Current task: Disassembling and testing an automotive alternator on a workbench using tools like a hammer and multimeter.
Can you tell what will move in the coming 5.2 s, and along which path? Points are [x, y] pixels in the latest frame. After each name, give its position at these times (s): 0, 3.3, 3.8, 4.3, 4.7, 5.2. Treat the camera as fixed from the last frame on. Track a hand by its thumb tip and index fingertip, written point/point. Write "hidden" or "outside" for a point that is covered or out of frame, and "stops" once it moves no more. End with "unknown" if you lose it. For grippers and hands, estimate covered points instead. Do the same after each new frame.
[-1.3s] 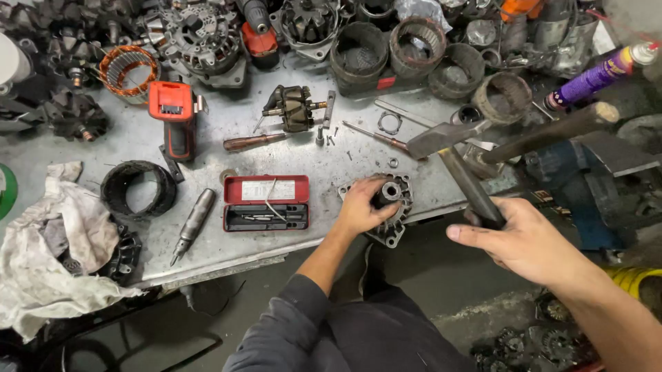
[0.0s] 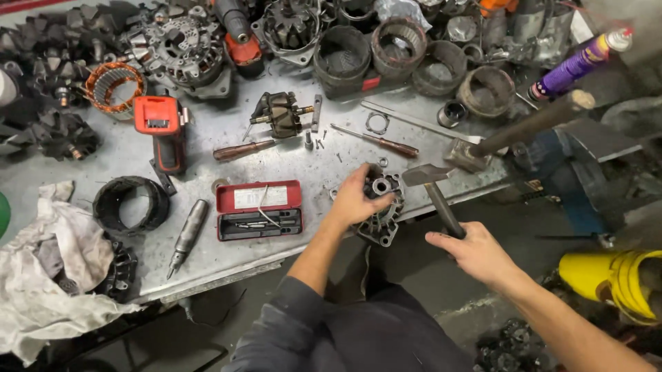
black-handled hammer: [437, 196] hidden hidden [473, 304] [469, 244] [445, 225]
deep steel socket: [379, 187] [357, 197] [374, 184] [372, 186] [380, 186] [381, 183]
left hand: [396, 203]/[379, 178] [373, 203]/[362, 181] [388, 204]/[371, 176] [370, 206]/[350, 179] [396, 198]/[382, 172] [401, 198]/[388, 157]

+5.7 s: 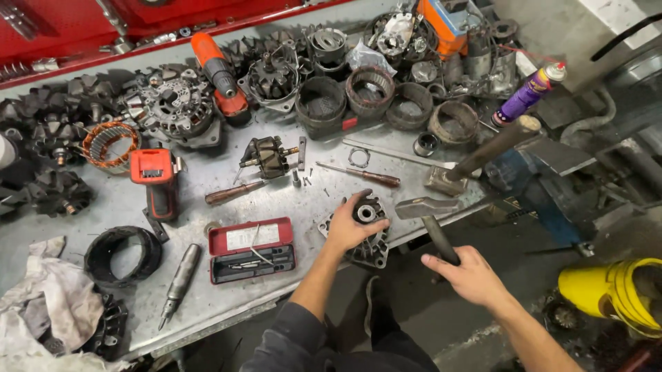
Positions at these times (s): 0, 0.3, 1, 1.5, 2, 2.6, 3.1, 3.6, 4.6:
black-handled hammer: [434, 227] [424, 225] [375, 181] [354, 200] [275, 197] [319, 214] [258, 284] [294, 248] [275, 248]
left hand: [387, 225]/[369, 192] [387, 223]/[375, 205] [384, 220]/[376, 213] [379, 223]/[370, 213] [378, 224]/[369, 211] [381, 226]/[371, 211] [378, 226]/[367, 205] stops
right hand: [429, 260]/[442, 279] [425, 256]/[450, 274] [424, 240]/[447, 253] [416, 255]/[439, 269] [399, 230]/[414, 245] [423, 215]/[440, 230] [449, 204]/[449, 221] [415, 216]/[434, 239] [424, 222]/[432, 222]

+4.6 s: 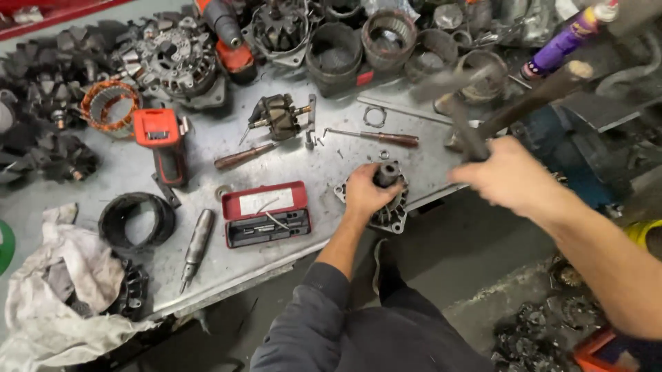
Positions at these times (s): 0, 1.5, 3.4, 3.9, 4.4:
black-handled hammer: [458, 112] [450, 166] hidden [412, 106] [412, 106]
deep steel socket: [387, 174] [383, 179] [180, 292] [138, 259] [145, 262]
left hand: [398, 184]/[384, 167] [396, 193]/[384, 173] [198, 281]/[183, 281] [151, 248]/[135, 255] [160, 255]/[141, 261]
right hand: [454, 175]/[463, 176] [435, 212]/[450, 213] unknown

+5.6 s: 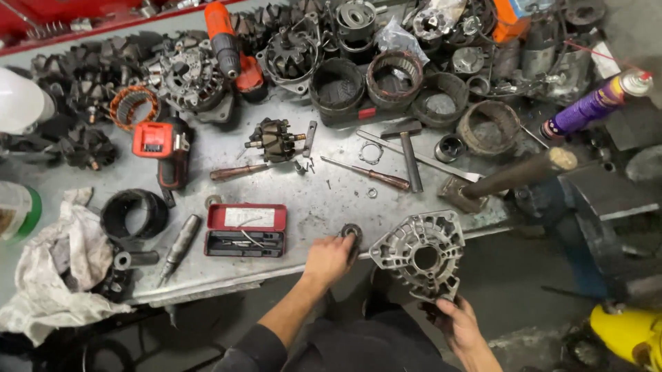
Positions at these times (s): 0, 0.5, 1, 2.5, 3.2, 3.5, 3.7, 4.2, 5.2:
silver alternator front housing: [422, 256] [364, 236] [318, 237] hidden [325, 226] [321, 224] [324, 220] [328, 206] [291, 258]
small dark bearing: [352, 236] [278, 307] outside outside [238, 332] [299, 269] [301, 258] [295, 238] hidden
left hand: [354, 251]/[346, 238] [294, 298]/[291, 313] outside [245, 366]/outside [249, 336]/[255, 330] [311, 275]/[310, 273] [316, 255]/[317, 260] [308, 230]/[311, 235] [241, 267]/[285, 264]
right hand: [440, 304]/[435, 291] [398, 270]/[396, 266] [346, 252]/[344, 258] unknown

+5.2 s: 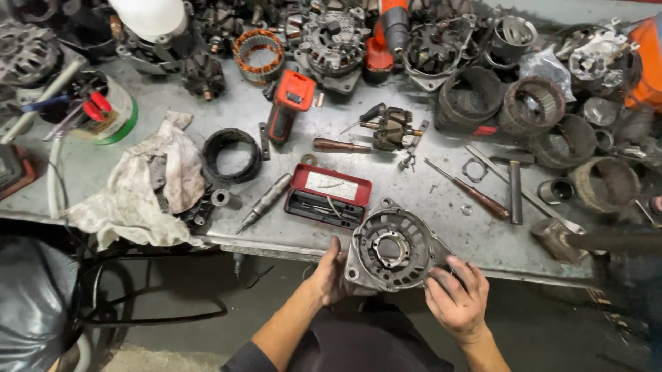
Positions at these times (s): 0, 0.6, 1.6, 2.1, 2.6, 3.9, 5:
silver alternator front housing: [392, 249] [256, 260] [336, 258] [425, 236] [423, 228] [418, 225] [418, 225]
small dark bearing: hidden hidden hidden [116, 207] outside hidden hidden
dirty white rag: [143, 188] [143, 188] [143, 188] [153, 188] [85, 171] [75, 182] [75, 182]
dark alternator rear housing with rectifier: [192, 207] [192, 207] [192, 207] [192, 207] [192, 207] [171, 201] [119, 245]
left hand: [339, 242]/[375, 252] [227, 288]/[233, 270] [292, 290]/[298, 255] [130, 198]/[112, 204] outside [163, 204]/[133, 193] [92, 263]/[91, 267]
right hand: [429, 279]/[427, 277] [381, 266]/[389, 245] [356, 282]/[353, 271] [430, 257]/[428, 255] [432, 244]/[423, 273] [400, 299]/[397, 301] [389, 155]/[390, 100]

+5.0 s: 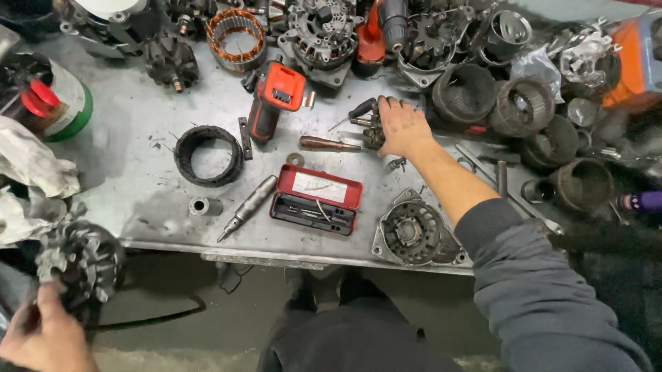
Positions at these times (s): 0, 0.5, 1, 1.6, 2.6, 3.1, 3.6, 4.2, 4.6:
silver alternator front housing: [413, 234] [413, 234] [413, 234] [431, 248] [418, 230] [427, 240] [429, 254] [414, 294] [417, 283]
dark alternator rear housing with rectifier: [81, 263] [140, 281] [216, 302] [468, 250] [443, 239] [459, 246] [462, 259] [446, 302] [442, 291]
claw-pole alternator rotor: [383, 128] [400, 117] [413, 235] hidden hidden hidden hidden hidden hidden
right hand: [381, 158]/[383, 100] [397, 147]/[414, 94] [431, 258]/[416, 215] [453, 278]/[472, 250] [464, 250]/[449, 244] [482, 254]/[466, 246] [470, 280]/[463, 272] [448, 317]/[444, 311] [449, 301]/[438, 304]

